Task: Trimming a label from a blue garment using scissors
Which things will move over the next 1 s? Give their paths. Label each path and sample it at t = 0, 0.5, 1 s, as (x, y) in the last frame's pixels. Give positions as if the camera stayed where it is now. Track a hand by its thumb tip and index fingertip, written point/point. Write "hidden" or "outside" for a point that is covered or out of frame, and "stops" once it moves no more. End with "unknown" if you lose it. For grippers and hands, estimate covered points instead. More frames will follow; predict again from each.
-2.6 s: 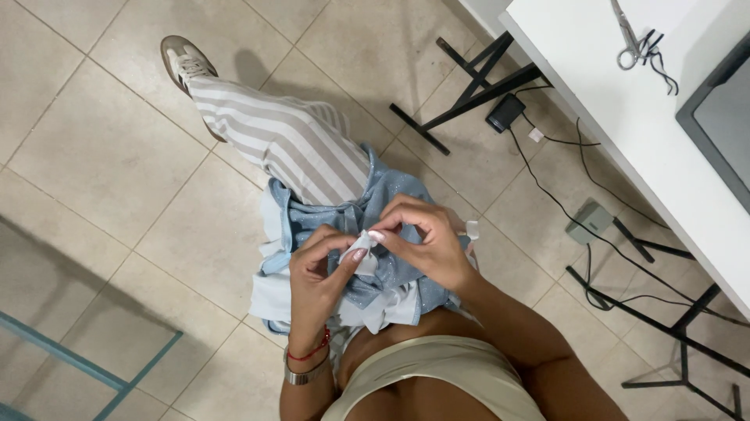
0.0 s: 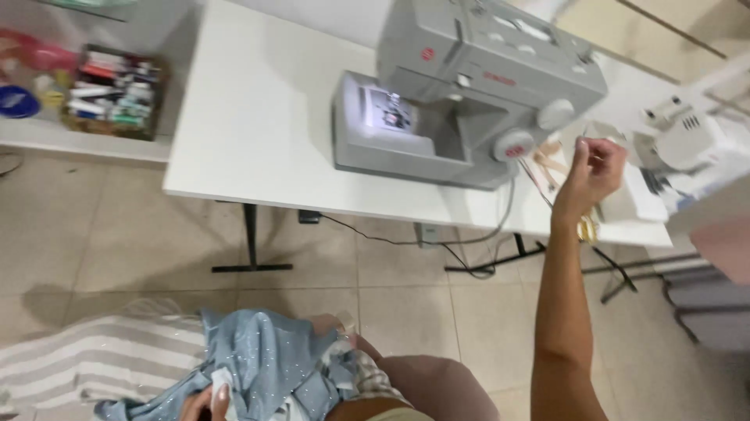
light blue garment with white label: (260, 368) (223, 375) (185, 402)
left hand: (223, 389)/(221, 387) (208, 393)/(208, 389) (182, 406)/(185, 402)
right hand: (585, 140)/(584, 146) outside outside

